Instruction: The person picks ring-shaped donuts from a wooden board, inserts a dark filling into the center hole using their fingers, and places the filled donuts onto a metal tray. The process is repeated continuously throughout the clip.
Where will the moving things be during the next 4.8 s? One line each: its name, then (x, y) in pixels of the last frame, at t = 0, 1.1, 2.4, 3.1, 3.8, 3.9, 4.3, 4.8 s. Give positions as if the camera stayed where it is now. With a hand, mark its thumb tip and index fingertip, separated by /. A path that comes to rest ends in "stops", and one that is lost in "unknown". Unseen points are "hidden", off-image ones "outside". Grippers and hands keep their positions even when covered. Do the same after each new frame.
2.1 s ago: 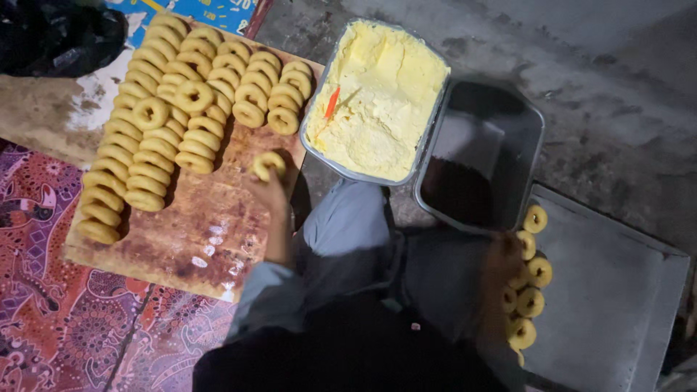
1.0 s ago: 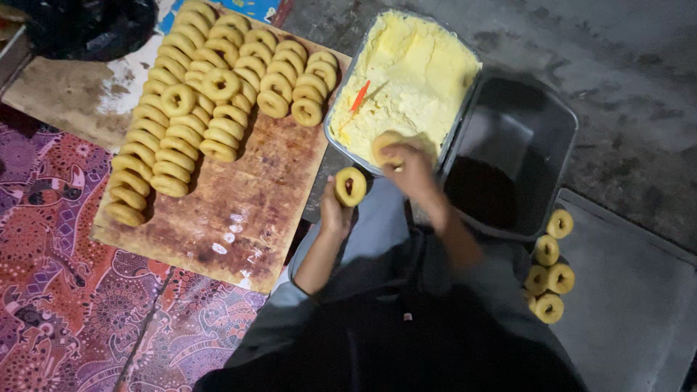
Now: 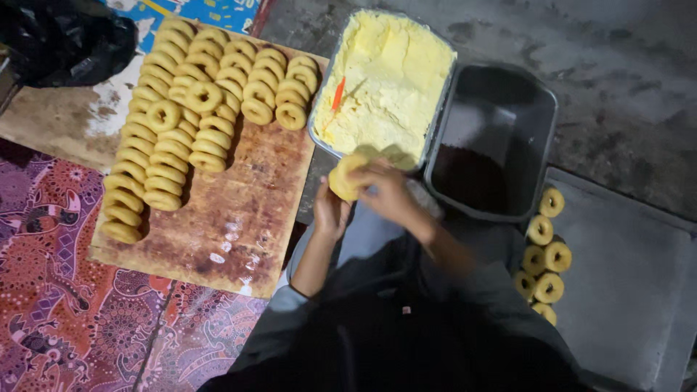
yellow ring donut: (341, 185) (364, 186) (456, 167) (534, 202) hidden hidden hidden hidden
yellow ring donut: (354, 171) (397, 174) (513, 172) (557, 203) (557, 233) stops
yellow ring donut: (291, 117) (291, 117) (291, 117) (291, 117) (291, 117) (291, 117) (271, 123) (294, 178)
yellow ring donut: (291, 101) (291, 101) (291, 101) (291, 101) (291, 101) (291, 101) (319, 153) (353, 217)
yellow ring donut: (257, 111) (257, 111) (257, 111) (257, 111) (257, 111) (257, 111) (243, 118) (235, 122)
left hand: (326, 179)/(344, 171) (351, 187)/(365, 177) (441, 165)/(452, 164) (441, 173)/(440, 161) (255, 158)/(225, 158) (270, 120)/(239, 105) (276, 133)/(257, 128) (343, 220)/(334, 207)
right hand: (364, 188)/(358, 176) (394, 192)/(393, 182) (507, 185)/(511, 174) (538, 211)/(543, 204) (560, 235)/(565, 229) (568, 229)/(582, 228) (539, 218)/(544, 215) (374, 225)/(369, 212)

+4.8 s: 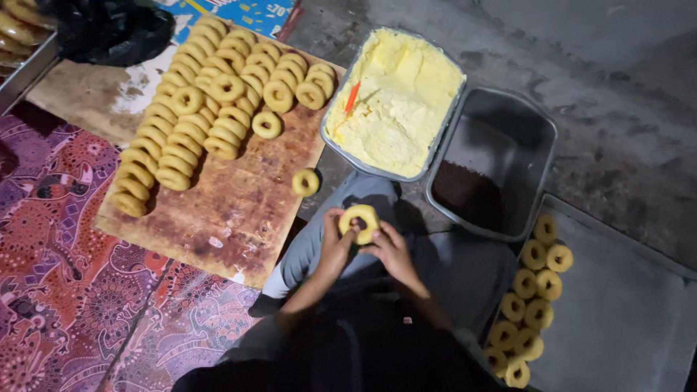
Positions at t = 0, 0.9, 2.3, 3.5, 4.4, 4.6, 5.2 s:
yellow ring donut: (306, 183) (319, 192) (339, 185) (439, 193) (514, 217) hidden hidden
yellow ring donut: (358, 223) (367, 142) (366, 188) (470, 208) (528, 220) (560, 235) (542, 227)
left hand: (348, 226)/(340, 214) (300, 188)/(317, 184) (324, 191)/(335, 184) (437, 200)/(436, 197) (424, 182)/(420, 165) (374, 185)/(369, 169) (229, 204)/(215, 201)
right hand: (377, 233)/(373, 221) (368, 157)/(367, 143) (368, 208)/(364, 189) (484, 213)/(484, 208) (527, 223)/(524, 221) (555, 242)/(555, 240) (553, 239)/(564, 239)

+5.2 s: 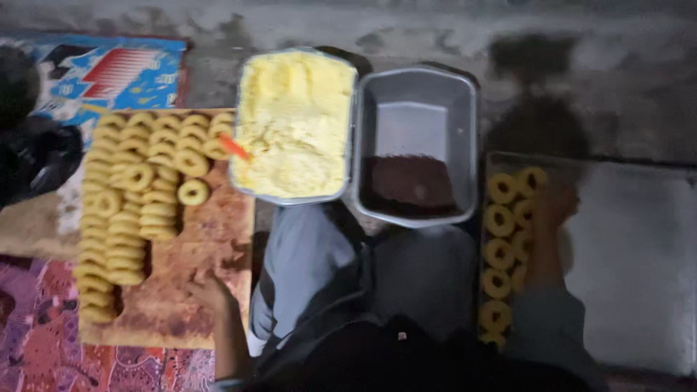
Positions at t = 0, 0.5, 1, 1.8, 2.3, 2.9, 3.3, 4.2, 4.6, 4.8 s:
yellow ring donut: (125, 277) (125, 277) (113, 282) (292, 275) (274, 239) (261, 224) (265, 229) (288, 241) (297, 234) (331, 239)
yellow ring donut: (126, 265) (126, 265) (126, 265) (286, 251) (285, 226) (262, 211) (266, 220) (288, 223) (320, 233) (330, 223)
left hand: (201, 267)/(190, 266) (123, 263)/(84, 278) (132, 272)/(100, 278) (276, 255)/(280, 241) (262, 228)/(267, 226) (240, 215)/(268, 204) (249, 219)/(270, 206) (273, 235)/(290, 220) (283, 233)/(300, 221) (317, 232)/(335, 224)
right hand: (544, 182)/(558, 177) (454, 158)/(468, 145) (328, 211)/(328, 200) (299, 266)/(298, 245) (285, 236)/(285, 222) (270, 220)/(262, 214) (273, 234)/(265, 230) (291, 247)/(280, 241) (318, 253)/(311, 247) (337, 235)/(331, 227)

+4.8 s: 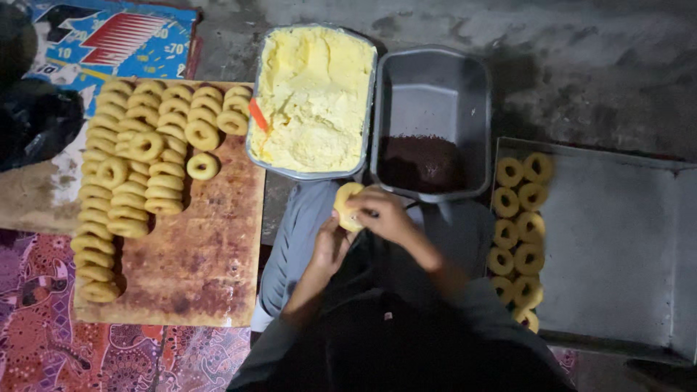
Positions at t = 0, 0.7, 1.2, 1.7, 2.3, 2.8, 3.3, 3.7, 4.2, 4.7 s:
yellow ring donut: (350, 217) (399, 180) (394, 172) (445, 184) hidden hidden hidden hidden hidden hidden
yellow ring donut: (351, 199) (450, 175) (411, 154) (459, 182) (565, 326) (531, 337) stops
yellow ring donut: (99, 292) (99, 292) (99, 292) (99, 292) (99, 292) (99, 292) (86, 296) (81, 309) (96, 306) (315, 262)
yellow ring donut: (95, 273) (95, 273) (95, 273) (95, 273) (95, 273) (95, 273) (95, 273) (95, 273) (99, 285) (322, 236)
left hand: (335, 210)/(351, 204) (396, 185)/(403, 181) (384, 165)/(396, 164) (393, 172)/(395, 165) (295, 207)/(297, 197) (176, 277)/(171, 281) (113, 274)/(95, 291) (116, 274)/(89, 295) (108, 274)/(87, 296) (298, 248)/(307, 243)
right hand: (359, 211)/(353, 202) (466, 177)/(459, 169) (409, 172)/(407, 163) (467, 189)/(463, 186) (567, 308)/(565, 298) (551, 318)/(558, 306) (489, 233)/(491, 215) (415, 221)/(417, 201) (378, 236)/(375, 223) (321, 232)/(316, 216)

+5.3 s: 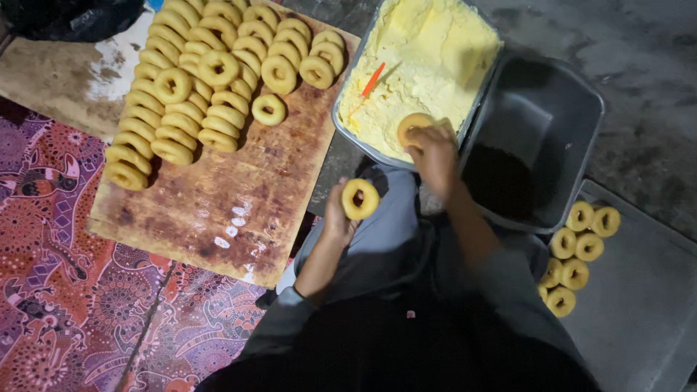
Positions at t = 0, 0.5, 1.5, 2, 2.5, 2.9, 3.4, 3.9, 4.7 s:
yellow ring donut: (359, 199) (356, 191) (362, 190) (382, 184) (388, 188) (456, 168) (477, 146) (481, 161) (575, 322)
yellow ring donut: (416, 131) (365, 173) (371, 175) (401, 121) (419, 167) (486, 168) (529, 182) (495, 152) (583, 320)
left hand: (342, 179)/(359, 184) (338, 173)/(360, 169) (347, 175)/(363, 168) (370, 188)/(378, 170) (371, 189)/(384, 179) (450, 172)/(447, 173) (469, 152)/(465, 154) (469, 156)/(482, 149) (368, 170)/(372, 168)
right hand: (407, 152)/(409, 136) (368, 196)/(362, 184) (379, 196)/(374, 182) (395, 140)/(393, 129) (416, 186)/(420, 178) (490, 172)/(493, 164) (537, 189)/(534, 182) (522, 164)/(545, 151) (581, 323)/(582, 320)

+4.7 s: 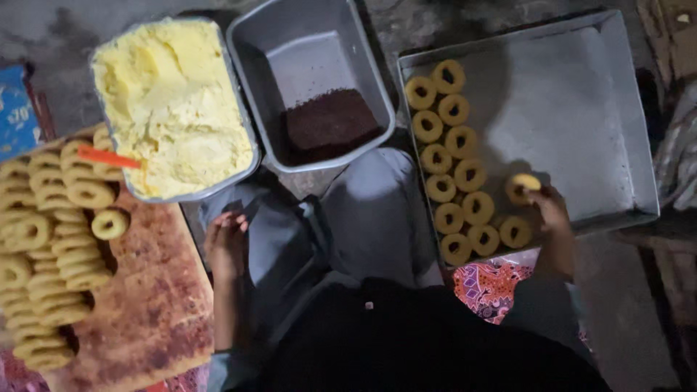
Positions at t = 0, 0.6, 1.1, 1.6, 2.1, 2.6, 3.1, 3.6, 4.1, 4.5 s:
yellow ring donut: (524, 187) (486, 221) (486, 221) (486, 221) (486, 221) hidden hidden hidden hidden hidden
yellow ring donut: (88, 280) (88, 280) (79, 296) (188, 268) (258, 251) (204, 254) (194, 241) (181, 240) stops
yellow ring donut: (83, 267) (83, 267) (83, 267) (202, 255) (252, 243) (173, 181) (164, 231) (167, 215) (170, 198) (159, 235)
left hand: (228, 222)/(232, 216) (182, 266)/(186, 262) (96, 270)/(67, 291) (202, 274)/(180, 283) (235, 249)/(238, 244) (181, 262)/(194, 248) (173, 251)/(184, 232) (158, 254)/(173, 230) (162, 248)/(177, 223) (165, 245)/(175, 222)
right hand: (526, 190)/(528, 185) (510, 206)/(513, 186) (377, 204)/(379, 187) (345, 219)/(339, 197) (259, 272)/(242, 243) (181, 199)/(163, 192) (183, 246)/(158, 238) (184, 233)/(163, 226) (183, 217)/(162, 213) (180, 243)/(154, 238)

